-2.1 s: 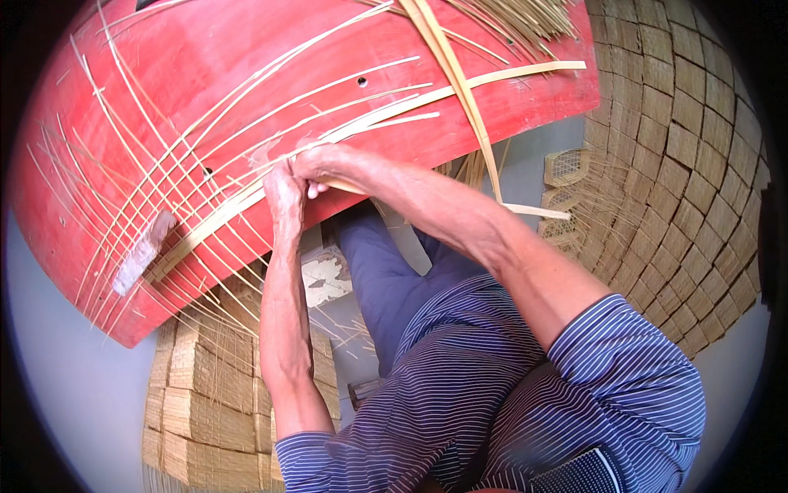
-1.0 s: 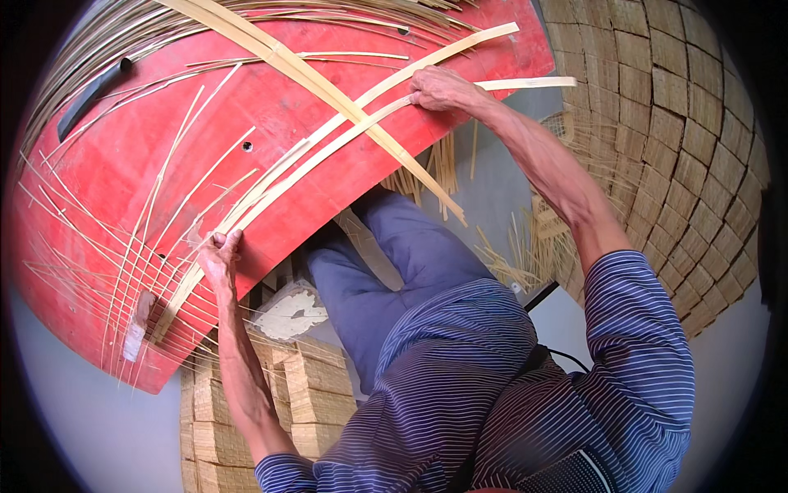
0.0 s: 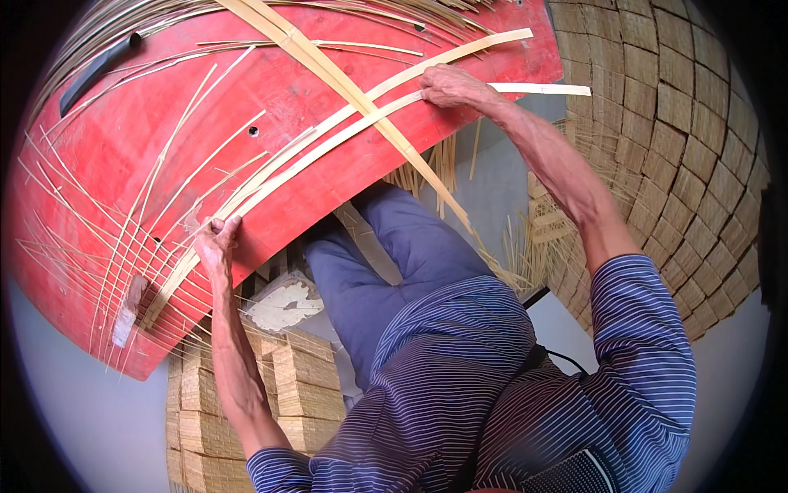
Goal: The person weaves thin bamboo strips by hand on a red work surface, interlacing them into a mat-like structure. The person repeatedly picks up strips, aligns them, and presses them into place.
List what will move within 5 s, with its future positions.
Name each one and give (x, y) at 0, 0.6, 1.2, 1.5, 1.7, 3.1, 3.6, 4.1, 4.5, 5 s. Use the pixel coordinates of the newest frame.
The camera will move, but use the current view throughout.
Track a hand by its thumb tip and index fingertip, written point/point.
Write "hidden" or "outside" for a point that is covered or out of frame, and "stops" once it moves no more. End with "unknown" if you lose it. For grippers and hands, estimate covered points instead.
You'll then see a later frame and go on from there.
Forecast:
wide flat bamboo strip: (304, 161) (302, 163) (314, 155) (322, 151) (322, 151) (302, 167) (290, 172) (292, 175) (288, 172) (290, 168)
wide flat bamboo strip: (282, 25) (282, 25) (282, 25) (282, 25) (282, 25) (282, 25) outside outside outside outside
wide flat bamboo strip: (276, 35) (276, 35) (276, 35) (276, 35) (276, 35) (276, 35) (276, 35) (276, 35) (276, 35) (252, 21)
right hand: (423, 93)/(433, 93) (426, 95)/(431, 96) (428, 93)/(437, 94) (487, 73)/(495, 77) (492, 68)/(500, 71) (499, 60)/(502, 56) (341, 71)/(348, 65) (362, 70)/(364, 69) (409, 28)/(408, 28) (339, 65)/(346, 58)

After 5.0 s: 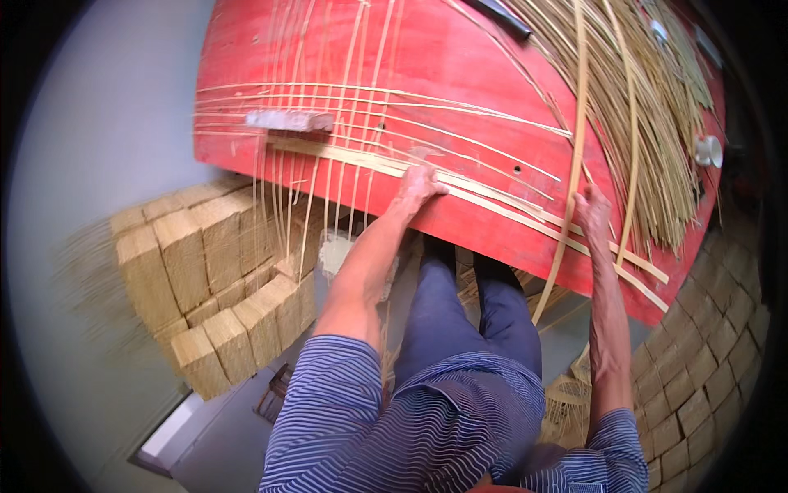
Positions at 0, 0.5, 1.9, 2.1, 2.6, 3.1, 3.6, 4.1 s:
wide flat bamboo strip: (634, 123) (634, 123) (627, 164) (625, 175) (626, 178) (626, 137) (626, 130) (629, 144)
wide flat bamboo strip: (580, 123) (573, 150) (578, 89) stops
right hand: (577, 194)/(582, 194) (566, 192)/(573, 196) (626, 196)/(631, 199) (620, 211)/(627, 212) (620, 208)/(623, 211) (621, 209)/(625, 211) (621, 208)/(627, 213) (624, 225)/(627, 226)

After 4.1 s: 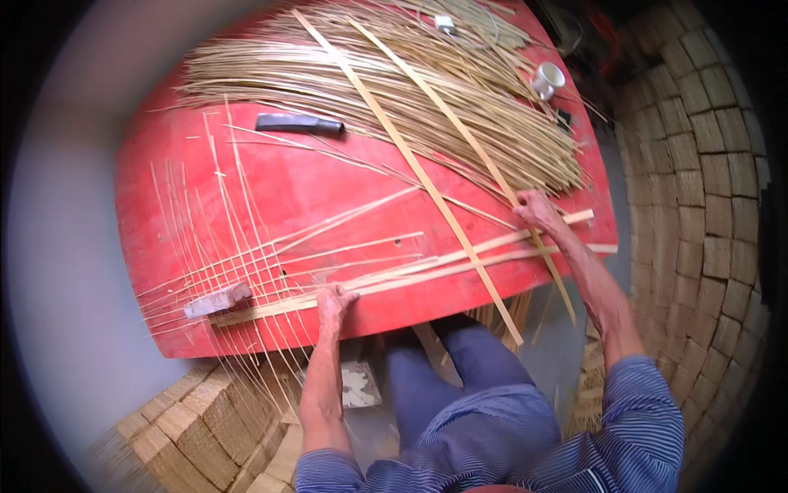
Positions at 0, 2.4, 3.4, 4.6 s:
wide flat bamboo strip: (411, 279) (394, 266) stops
wide flat bamboo strip: (475, 144) (641, 222) (367, 310) (400, 323)
left hand: (357, 295)/(344, 300) (367, 285)/(361, 283) (317, 321)/(321, 320) (335, 347)/(327, 343)
right hand: (517, 210)/(522, 207) (671, 133)/(641, 103) (516, 268)/(528, 274) (405, 319)/(415, 320)

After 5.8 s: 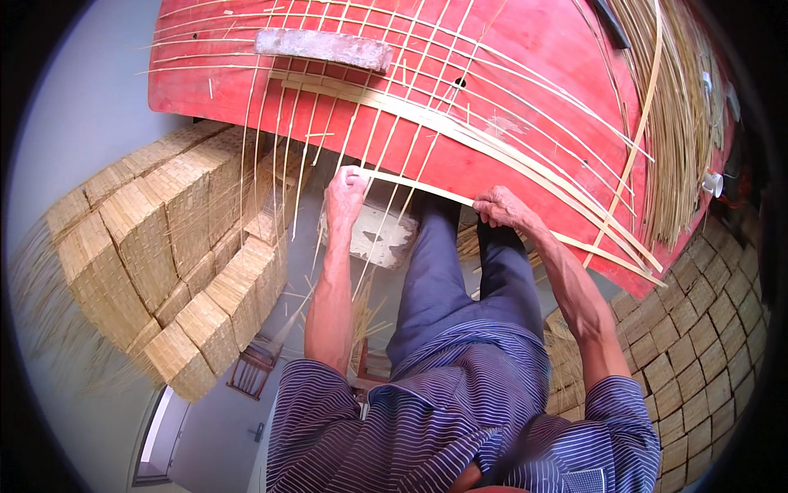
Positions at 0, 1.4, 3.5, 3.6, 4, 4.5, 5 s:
wide flat bamboo strip: (492, 211) (473, 197) (466, 174) (464, 172) (453, 164) (476, 162) (468, 168)
left hand: (364, 176)/(357, 170) (302, 151)/(308, 149) (283, 116)/(283, 115) (284, 115)/(284, 114) (292, 110)/(291, 110) (299, 104)/(293, 93) (321, 113)/(332, 94)
right hand: (476, 205)/(482, 214) (466, 190)/(469, 200) (442, 160)/(447, 154) (438, 157)/(441, 149) (423, 141)/(421, 130) (418, 137)/(417, 134) (406, 133)/(407, 128)

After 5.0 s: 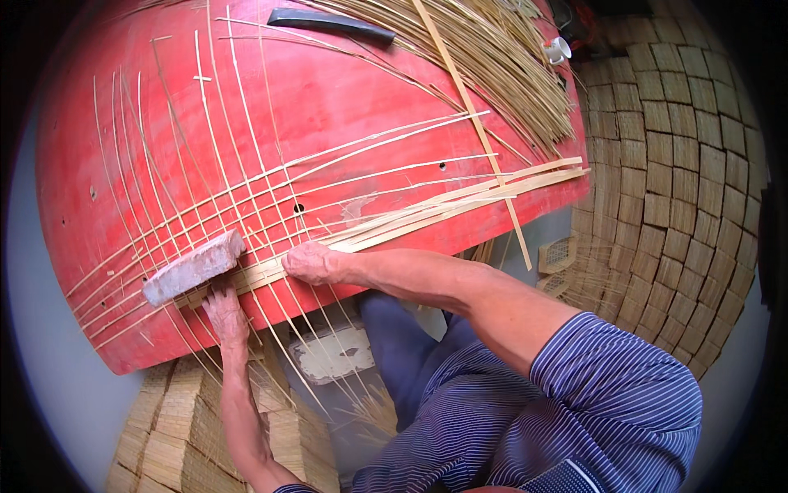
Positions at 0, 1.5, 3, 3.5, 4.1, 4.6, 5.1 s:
thin bamboo strip: hidden (474, 136) (558, 210) (455, 269) (378, 279) stops
left hand: (234, 304)/(228, 284) (377, 312)/(372, 297) (496, 251)/(490, 250) (403, 294)/(392, 259) (282, 321)/(279, 315) (265, 311)/(270, 305) (265, 314)/(271, 307)
right hand: (301, 269)/(298, 264) (499, 153)/(497, 150) (565, 218)/(562, 223) (493, 262)/(485, 258) (391, 280)/(390, 273) (384, 271)/(384, 274) (379, 275)/(380, 280)

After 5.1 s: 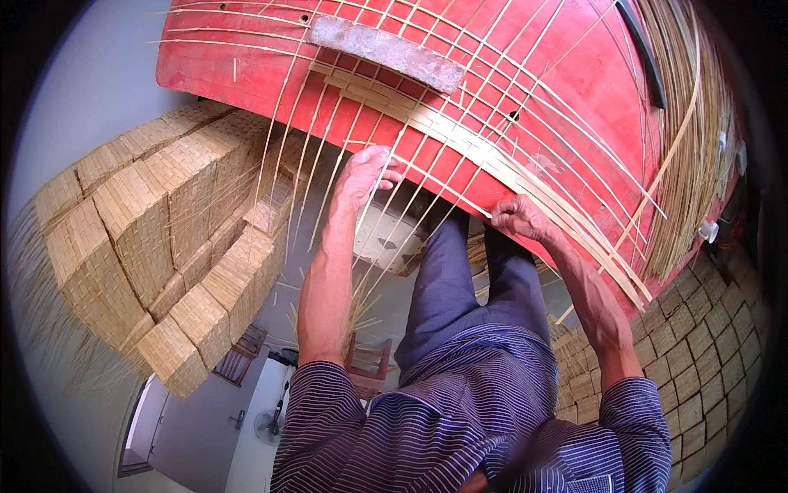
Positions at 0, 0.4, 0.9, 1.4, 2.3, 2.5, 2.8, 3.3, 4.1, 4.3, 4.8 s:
thin bamboo strip: (492, 218) (468, 197) (457, 191) (450, 160) (503, 209) (543, 247) (543, 249) (550, 273) (560, 265) (548, 250) (547, 241)
left hand: (383, 152)/(388, 151) (342, 144)/(338, 136) (344, 141)/(342, 135) (334, 109)/(334, 108) (407, 176)/(404, 176) (414, 204)/(410, 195) (410, 191)/(406, 183) (423, 160)/(429, 172) (425, 166)/(438, 181) (427, 177)/(437, 178) (430, 181)/(437, 181)
right hand: (500, 220)/(496, 224) (474, 202)/(472, 206) (463, 194)/(467, 197) (453, 165)/(461, 167) (511, 216)/(511, 215) (549, 254)/(548, 253) (550, 256)/(550, 256) (557, 281)/(557, 280) (562, 270)/(562, 270) (553, 256)/(553, 256) (553, 247)/(554, 246)

